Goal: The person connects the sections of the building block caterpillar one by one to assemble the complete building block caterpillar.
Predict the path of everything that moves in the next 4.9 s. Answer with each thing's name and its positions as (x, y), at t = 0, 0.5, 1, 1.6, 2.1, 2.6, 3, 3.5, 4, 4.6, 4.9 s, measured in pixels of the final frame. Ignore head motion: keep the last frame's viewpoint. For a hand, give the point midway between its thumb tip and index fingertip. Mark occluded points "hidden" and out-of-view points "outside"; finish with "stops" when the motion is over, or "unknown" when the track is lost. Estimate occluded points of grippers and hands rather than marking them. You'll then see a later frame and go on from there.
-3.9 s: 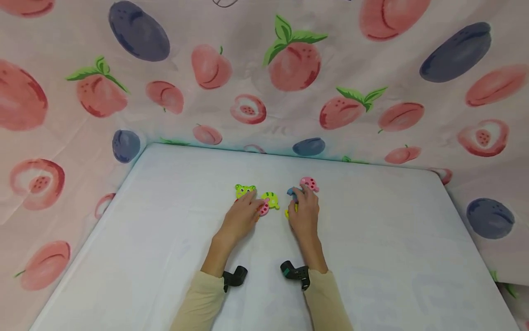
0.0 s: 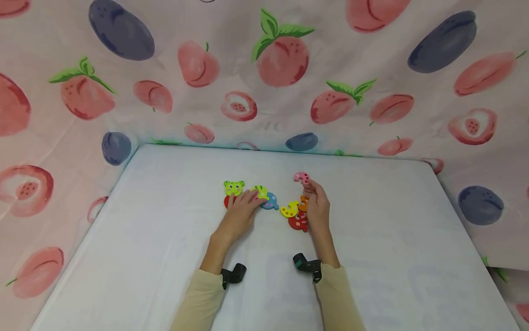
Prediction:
yellow dotted caterpillar segment: (289, 211) (289, 211) (287, 211) (286, 212) (287, 211) (286, 211) (288, 209) (287, 207) (285, 207) (278, 207) (274, 205)
left hand: (263, 205) (270, 200) (267, 198) (265, 198) (266, 199) (266, 199) (266, 195) stops
right hand: (310, 185) (308, 192) (284, 209) (282, 209) (284, 207) (284, 209) (285, 207) (283, 205) (281, 205) (277, 203) (272, 200)

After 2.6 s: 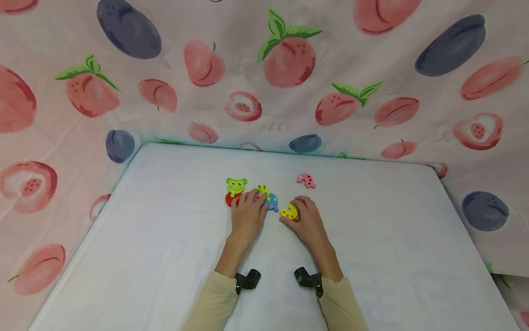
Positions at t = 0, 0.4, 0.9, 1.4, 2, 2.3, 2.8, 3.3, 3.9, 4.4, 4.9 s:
yellow dotted caterpillar segment: (289, 212) (291, 211) (290, 209) (288, 208) (281, 208) stops
right hand: (287, 211) (288, 208) (286, 206) (284, 207) (279, 204) (275, 202) (274, 202) (282, 197) (335, 191) stops

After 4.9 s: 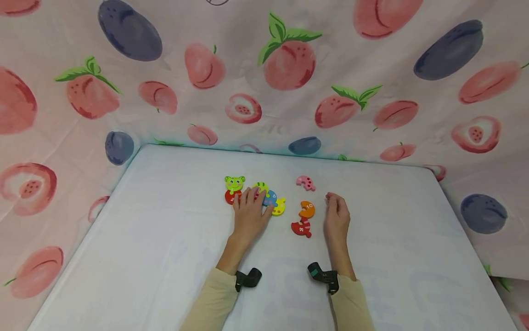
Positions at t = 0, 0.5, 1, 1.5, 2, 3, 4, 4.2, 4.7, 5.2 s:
red striped caterpillar segment: (302, 228) (302, 228) (301, 228) (301, 227) (303, 222) (317, 209) (282, 196) stops
right hand: (332, 194) (328, 196) (311, 215) (300, 224) (302, 220) (318, 205) (286, 192) stops

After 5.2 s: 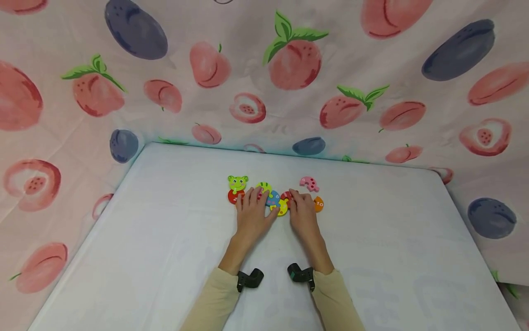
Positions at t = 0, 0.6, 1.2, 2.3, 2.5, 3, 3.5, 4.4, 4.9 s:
pink dotted caterpillar segment: (309, 183) (309, 183) (308, 183) (306, 184) (303, 190) (300, 196) stops
right hand: (291, 195) (291, 197) (305, 180) (306, 185) (301, 188) (297, 194) (296, 194) (323, 199) (322, 200)

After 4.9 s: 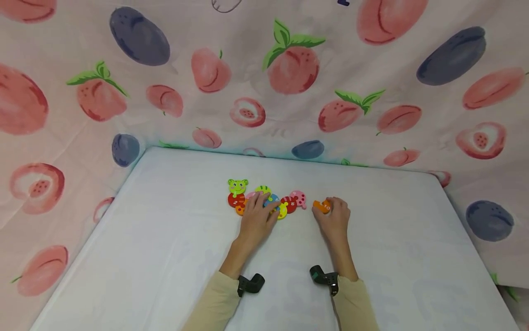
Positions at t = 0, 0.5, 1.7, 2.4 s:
orange caterpillar tail piece: (322, 207) (310, 207) (306, 208) hidden
right hand: (322, 203) (309, 203) (304, 205) unknown

